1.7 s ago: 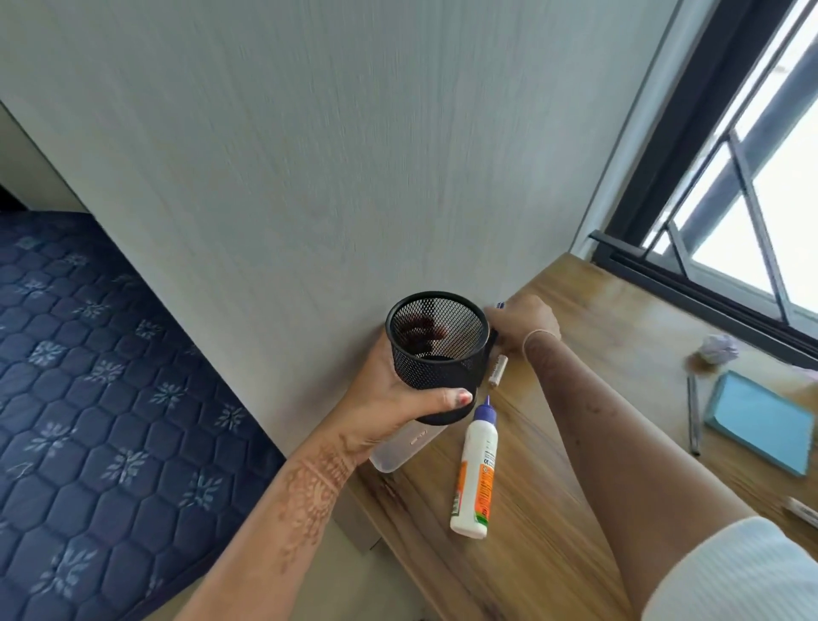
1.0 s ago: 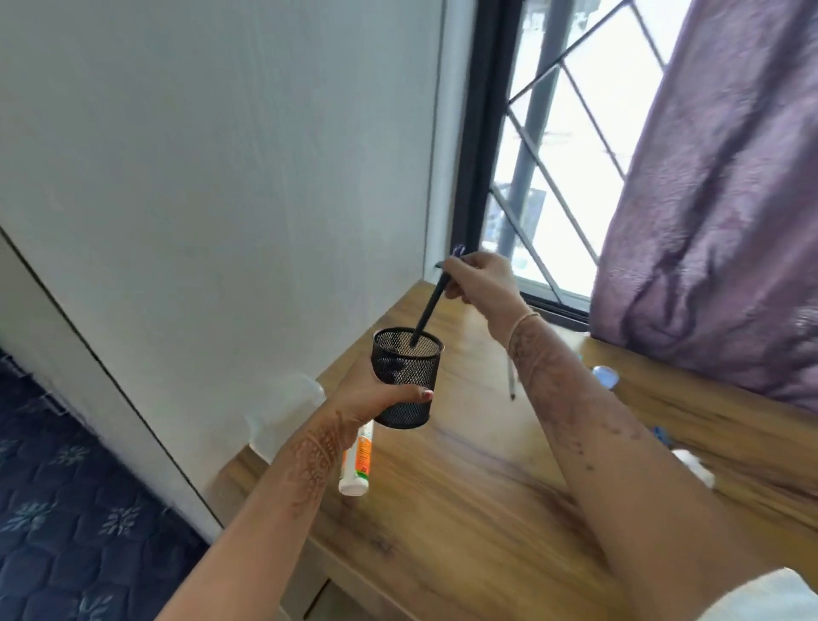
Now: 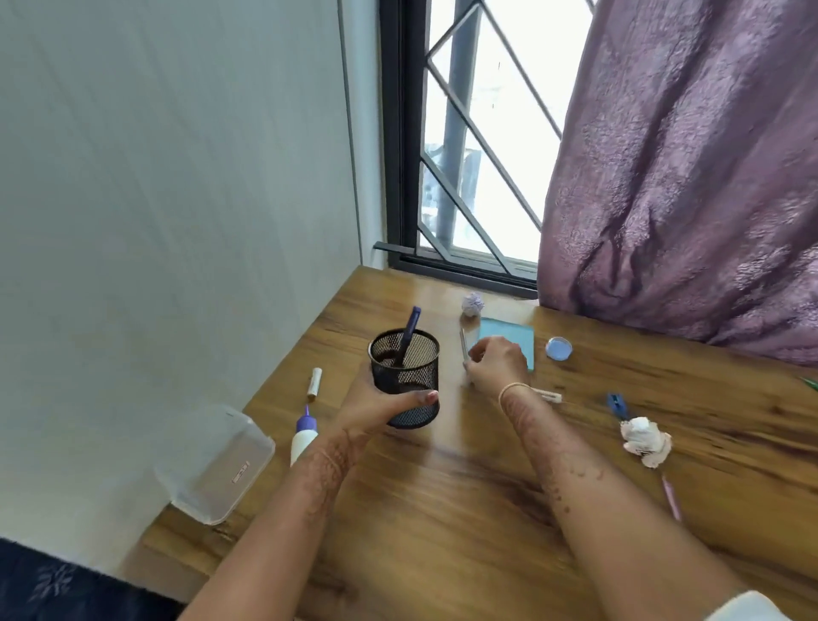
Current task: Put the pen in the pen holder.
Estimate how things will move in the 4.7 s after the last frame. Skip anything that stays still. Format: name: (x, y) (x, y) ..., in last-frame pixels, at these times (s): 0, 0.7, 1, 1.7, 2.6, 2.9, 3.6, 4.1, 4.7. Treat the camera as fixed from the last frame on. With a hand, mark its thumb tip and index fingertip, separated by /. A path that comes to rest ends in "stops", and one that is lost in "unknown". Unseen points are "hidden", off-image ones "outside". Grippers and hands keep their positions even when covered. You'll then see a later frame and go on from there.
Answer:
black mesh pen holder: (405, 376) (431, 364) (487, 376) (601, 486) (589, 473) (569, 443) (510, 411) (544, 411) (746, 500)
dark blue capped pen: (408, 335) (433, 323) (492, 331) (613, 425) (606, 422) (587, 392) (520, 367) (558, 365) (783, 451)
silver pen: (464, 348) (509, 292) (533, 315) (614, 428) (593, 405) (588, 399) (527, 374) hidden hidden
pink pen: (671, 498) (671, 498) (671, 498) (671, 498) (642, 402) (597, 396) (534, 374) (567, 377) (779, 460)
small blue lead case: (617, 406) (617, 406) (617, 406) (617, 406) hidden hidden hidden (592, 359) hidden
left hand: (436, 402)/(408, 359) (461, 386)/(445, 357) (528, 401)/(499, 365) (683, 554)/(599, 445) (639, 521)/(583, 444) (618, 481)/(564, 413) (555, 442)/(513, 389) (596, 444)/(547, 389) (812, 565)/(748, 470)
right hand: (469, 360)/(470, 357) (485, 301)/(494, 298) (510, 329)/(517, 331) (687, 471)/(683, 469) (667, 412)/(718, 371) (634, 382)/(637, 387) (607, 402)/(600, 398) (597, 350)/(608, 351) outside

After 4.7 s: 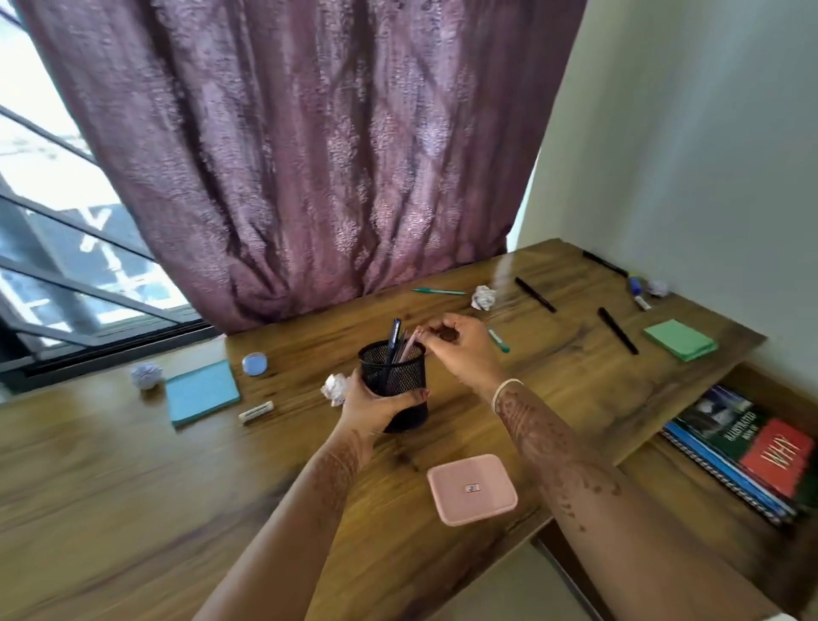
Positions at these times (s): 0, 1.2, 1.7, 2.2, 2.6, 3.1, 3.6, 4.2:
black mesh pen holder: (394, 384) (451, 357) (452, 338) (416, 311) (409, 307) (436, 305) (483, 304) (487, 299)
dark blue capped pen: (392, 342) (446, 321) (448, 306) (411, 283) (405, 281) (434, 276) (452, 273) (474, 270)
pink pen: (409, 346) (462, 324) (463, 309) (423, 284) (416, 283) (443, 283) (494, 281) (493, 270)
small green lead case: (498, 341) (482, 300) (452, 298) (425, 296) (418, 294) hidden hidden hidden
green pen: (440, 291) (440, 291) (440, 291) (440, 291) (428, 291) (460, 252) (483, 281) (479, 278)
left hand: (428, 396)/(391, 365) (486, 366)/(441, 341) (484, 344)/(440, 325) (444, 314)/(407, 301) (432, 314)/(401, 299) (463, 312)/(427, 294) (511, 314)/(478, 292) (517, 302)/(486, 292)
right hand: (416, 332)/(418, 335) (499, 305)/(502, 297) (477, 300)/(472, 297) (457, 298)/(448, 285) (444, 291)/(432, 282) (463, 243)/(473, 218) (484, 264)/(483, 249) (554, 293)/(548, 289)

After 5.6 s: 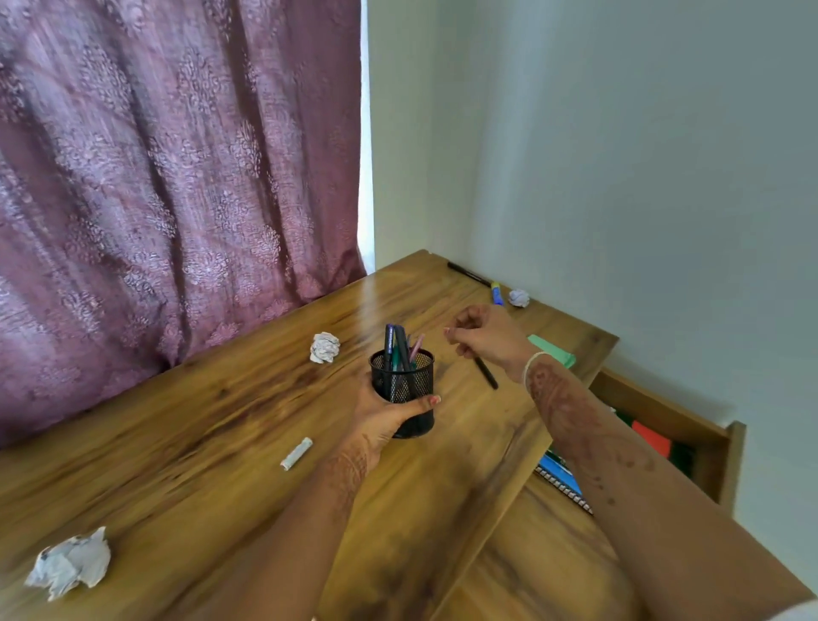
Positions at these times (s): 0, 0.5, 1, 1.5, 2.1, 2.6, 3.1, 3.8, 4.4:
black mesh pen holder: (403, 392) (406, 414) (418, 466) (567, 593) (565, 422) (518, 305) (498, 293) (499, 313) (551, 360)
dark blue capped pen: (389, 346) (379, 370) (375, 401) (465, 467) (484, 370) (455, 295) (441, 291) (434, 308) (458, 332)
pink pen: (415, 348) (407, 369) (409, 399) (508, 465) (512, 370) (479, 320) (457, 285) hidden hidden
green pen: (395, 357) (384, 380) (380, 408) (458, 465) (477, 378) (450, 307) (438, 306) (429, 321) (452, 343)
black marker pen: (403, 347) (391, 368) (388, 396) (471, 452) (489, 368) (458, 295) (444, 292) (438, 307) (466, 331)
black pen with blue cap: (486, 373) (473, 350) (460, 353) (520, 395) (500, 357) (466, 290) (451, 286) (448, 299) (477, 325)
slim black pen: (469, 274) (469, 274) (469, 274) (469, 274) (469, 274) (468, 271) (449, 273) (431, 256) (446, 329)
left hand: (441, 405)/(399, 372) (438, 420)/(391, 390) (445, 460)/(384, 424) (570, 541)/(469, 490) (559, 416)/(489, 393) (512, 317)/(464, 311) (493, 310)/(448, 306) (492, 324)/(439, 326) (529, 360)/(465, 355)
right hand: (446, 333)/(449, 333) (483, 373)/(473, 365) (459, 387)/(468, 366) (527, 456)/(525, 440) (531, 326)/(519, 336) (504, 272)/(494, 271) (478, 275)/(463, 270) (463, 260)/(456, 247) (502, 306)/(495, 303)

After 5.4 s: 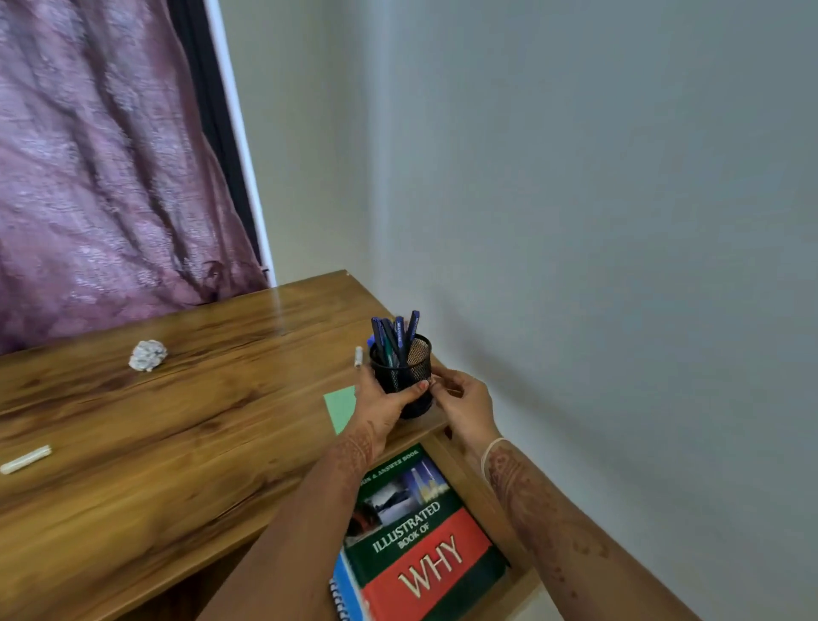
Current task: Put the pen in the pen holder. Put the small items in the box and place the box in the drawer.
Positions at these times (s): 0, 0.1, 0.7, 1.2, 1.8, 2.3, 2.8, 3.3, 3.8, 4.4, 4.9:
black mesh pen holder: (403, 374) (416, 365) (437, 359) (439, 362) (420, 387) hidden hidden hidden hidden hidden hidden
dark blue capped pen: (377, 337) (392, 333) (414, 333) (420, 331) hidden hidden hidden hidden hidden hidden hidden
black marker pen: (391, 339) (405, 335) (425, 334) (430, 333) hidden hidden hidden hidden hidden hidden hidden
black pen with blue cap: (410, 333) (424, 329) (445, 328) (457, 337) hidden hidden hidden hidden hidden hidden hidden
left hand: (433, 390)/(394, 356) (448, 380)/(403, 344) (461, 373)/(417, 355) (443, 379)/(407, 360) (202, 461)/(184, 444) outside unknown
right hand: (427, 381)/(428, 367) (438, 378)/(439, 363) (449, 379)/(449, 368) (454, 383)/(458, 377) (265, 438)/(264, 434) outside unknown

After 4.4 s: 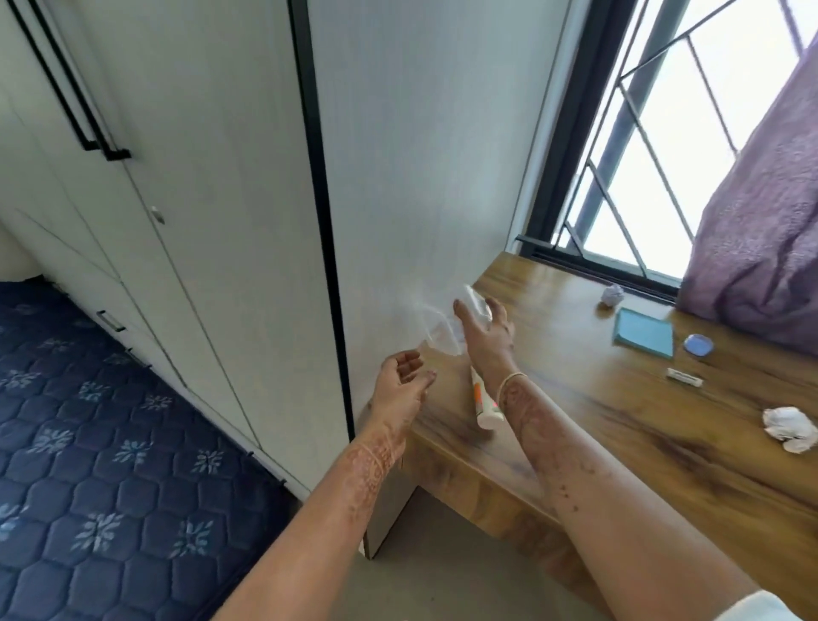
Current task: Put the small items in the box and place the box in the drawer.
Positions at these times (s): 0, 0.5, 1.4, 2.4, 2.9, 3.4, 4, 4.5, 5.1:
clear plastic box: (454, 321) (472, 302) (455, 322) (600, 371) (625, 371) (630, 370) (716, 407) outside outside
left hand: (433, 372)/(418, 355) (506, 324)/(460, 291) (478, 342)/(451, 306) (623, 407)/(606, 357) (646, 401)/(629, 350) (672, 394)/(634, 348) (750, 449)/(733, 389) outside outside
right hand: (453, 300)/(479, 298) (515, 292)/(474, 330) (481, 322)/(480, 317) (637, 370)/(630, 363) (703, 361)/(690, 352) (694, 357)/(692, 352) (739, 407)/(749, 407) outside outside

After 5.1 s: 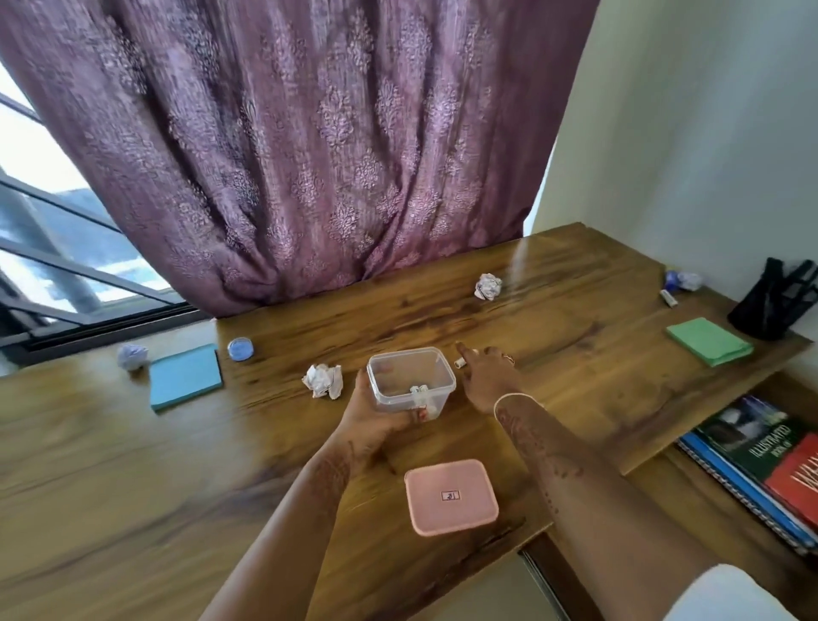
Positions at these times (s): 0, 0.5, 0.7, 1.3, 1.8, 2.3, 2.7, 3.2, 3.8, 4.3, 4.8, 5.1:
clear plastic box: (412, 383) (430, 385) (446, 390) (583, 467) (761, 483) (807, 416) (714, 345) (656, 313) (646, 331) (668, 446) (492, 569) (324, 575)
white battery: (461, 361) (492, 364) (511, 344) hidden hidden hidden hidden hidden hidden hidden hidden hidden
left hand: (429, 422)/(396, 369) (451, 425)/(414, 374) (466, 433)/(428, 378) (625, 536)/(575, 448) outside/(726, 444) outside/(781, 397) (767, 376)/(681, 335) (685, 334)/(633, 306) (686, 363)/(620, 328) (737, 489)/(635, 428) (581, 614)/(454, 534) (378, 619)/(299, 558)
right hand: (467, 374)/(460, 344) (494, 373)/(486, 360) (510, 345)/(516, 329) (592, 470)/(603, 458) (777, 466)/(768, 464) outside (755, 315)/(741, 315) (675, 299)/(657, 294) (668, 284)/(668, 277) (658, 436)/(659, 432) (475, 545)/(472, 527) (322, 536)/(331, 538)

